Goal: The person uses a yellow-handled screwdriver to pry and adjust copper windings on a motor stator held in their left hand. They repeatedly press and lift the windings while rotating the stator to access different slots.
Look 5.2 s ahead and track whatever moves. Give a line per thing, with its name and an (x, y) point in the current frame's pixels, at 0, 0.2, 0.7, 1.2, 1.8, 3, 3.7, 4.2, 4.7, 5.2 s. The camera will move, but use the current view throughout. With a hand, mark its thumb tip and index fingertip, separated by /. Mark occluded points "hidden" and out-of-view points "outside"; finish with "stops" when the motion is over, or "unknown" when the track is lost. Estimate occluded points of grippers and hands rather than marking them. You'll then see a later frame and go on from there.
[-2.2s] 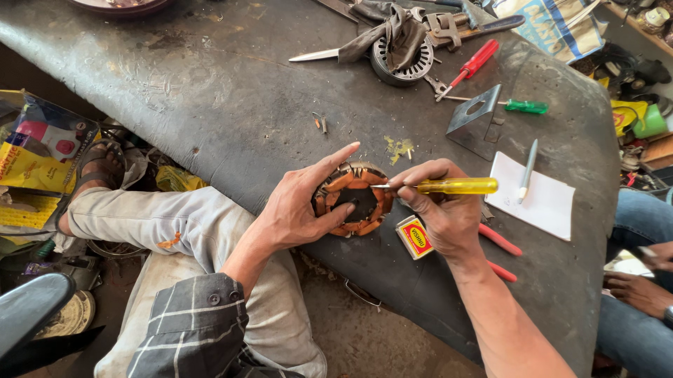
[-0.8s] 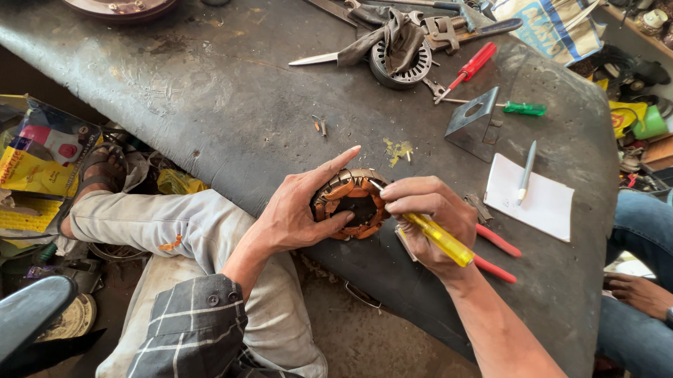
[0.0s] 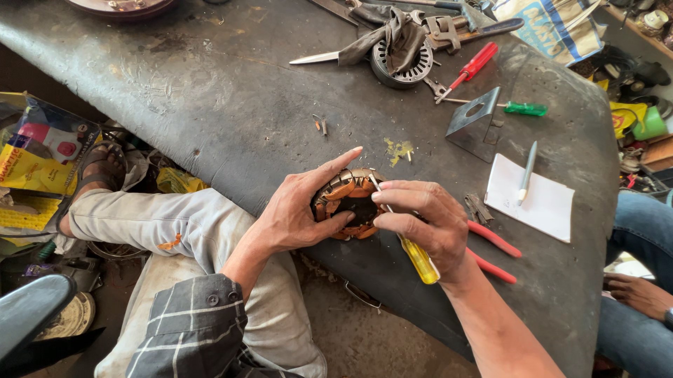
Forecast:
round motor stator with copper windings: (350, 204) (350, 205) (356, 207) (361, 207) (365, 211) (359, 231) (366, 231) (351, 222) (348, 215) (347, 213)
yellow-handled screwdriver: (408, 237) (405, 242) (420, 224) (421, 229) (419, 235) (435, 262) (451, 216) (413, 215) (410, 213) (380, 250)
left hand: (346, 218)/(359, 144) (346, 220)/(359, 145) (351, 225)/(364, 153) (358, 227)/(373, 155) (358, 232)/(364, 157) (351, 249)/(368, 175) (355, 253)/(390, 221) (315, 215)/(350, 176) (300, 210)/(299, 201) (300, 217)/(297, 200)
right hand: (379, 224)/(380, 219) (376, 226)/(380, 224) (388, 200)/(394, 182) (395, 193)/(402, 188) (396, 196)/(403, 195) (389, 245)/(401, 235) (401, 196)/(397, 195) (379, 210)/(378, 197) (373, 206)/(374, 186) (357, 261)/(363, 229)

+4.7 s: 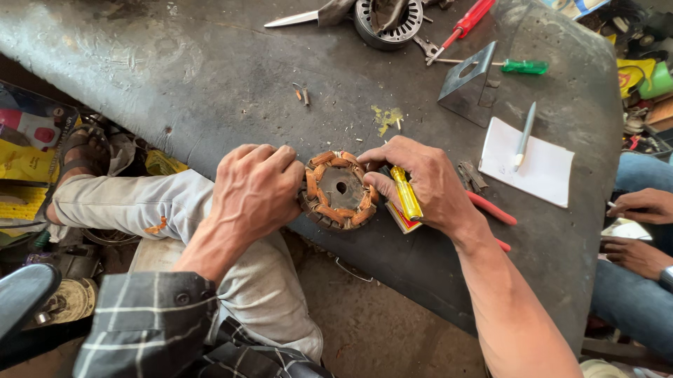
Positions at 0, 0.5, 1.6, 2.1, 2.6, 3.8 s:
yellow-handled screwdriver: (403, 185) (372, 224) (389, 203) (379, 218) (404, 202) (402, 196)
left hand: (291, 187)/(288, 178) (291, 194)/(286, 177) (308, 204)/(299, 163) (309, 225)/(329, 164) (323, 223)/(334, 154) (336, 192)/(362, 147)
right hand: (364, 180)/(365, 158) (350, 236)/(354, 203) (363, 209)/(369, 182) (363, 238)/(369, 202) (375, 204)/(371, 189) (365, 190)/(369, 177)

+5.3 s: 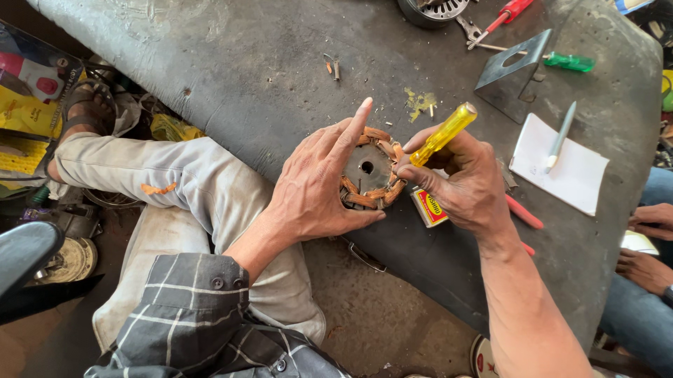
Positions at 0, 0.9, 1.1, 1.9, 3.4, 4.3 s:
right hand: (403, 173)/(411, 148) (407, 175)/(413, 149) (406, 176)/(412, 150) (402, 178)/(408, 155) (399, 175)/(406, 154) (392, 179)/(400, 158)

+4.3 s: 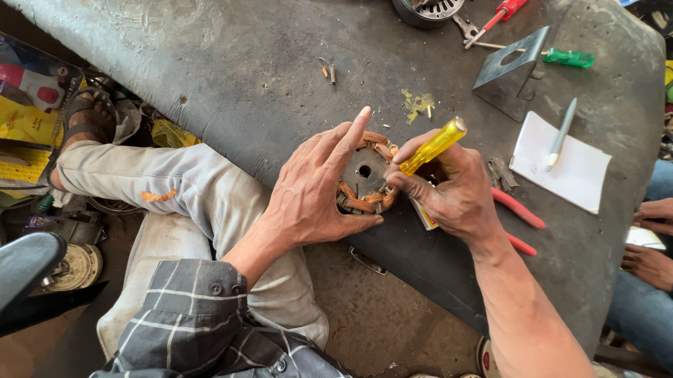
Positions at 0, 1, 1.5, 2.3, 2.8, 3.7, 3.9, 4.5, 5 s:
yellow-handled screwdriver: (422, 156) (424, 153) (446, 154) (420, 194) (419, 196) (454, 141) (430, 140) (391, 140) (371, 139)
left hand: (376, 220)/(360, 109) (376, 221)/(361, 108) (376, 221)/(362, 109) (386, 217)/(378, 109) (383, 219)/(372, 111) (379, 225)/(372, 140) (381, 224)/(368, 151) (379, 218)/(349, 144) (377, 216)/(338, 140)
right hand: (392, 180)/(400, 159) (394, 180)/(401, 157) (404, 166)/(415, 150) (402, 193)/(402, 175) (399, 192)/(408, 176) (422, 163)/(443, 114) (400, 164)/(422, 123) (370, 171)/(389, 99) (358, 169)/(361, 92)

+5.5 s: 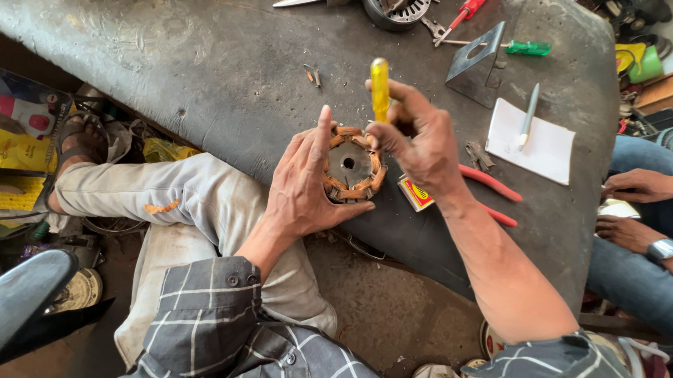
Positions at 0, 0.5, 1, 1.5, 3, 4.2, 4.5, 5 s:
yellow-handled screwdriver: (380, 103) (382, 122) (382, 129) (384, 129) (415, 181) (410, 156) (409, 146) (413, 152)
left hand: (370, 207)/(322, 110) (366, 210)/(330, 113) (363, 213)/(328, 118) (361, 215)/(339, 135) (362, 222)/(347, 164) (355, 209)/(329, 139) (355, 205)/(328, 132) (357, 214)/(330, 139)
right hand: (366, 134)/(370, 82) (370, 156)/(385, 110) (366, 164)/(379, 120) (365, 163)/(381, 115) (384, 193)/(397, 177) (380, 173)/(386, 159) (382, 164)/(389, 150) (383, 173)/(390, 157)

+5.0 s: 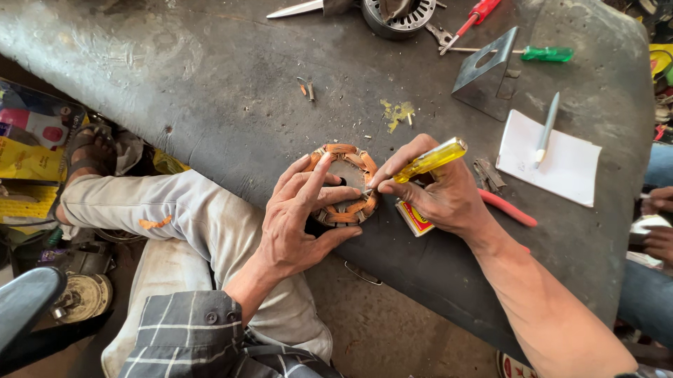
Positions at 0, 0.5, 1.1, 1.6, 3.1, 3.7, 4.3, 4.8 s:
yellow-handled screwdriver: (417, 167) (426, 173) (434, 184) (433, 179) (412, 176) (417, 174) (419, 171) (421, 167)
left hand: (358, 231)/(326, 154) (362, 236)/(327, 158) (362, 239)/(333, 161) (362, 239)/(349, 186) (359, 238)/(345, 202) stops
right hand: (386, 189)/(393, 172) (391, 199)/(400, 184) (398, 204)/(407, 202) (394, 202)/(407, 193) (379, 200)/(384, 184) (382, 197)/(391, 180) (383, 196)/(392, 178) (385, 193)/(396, 173)

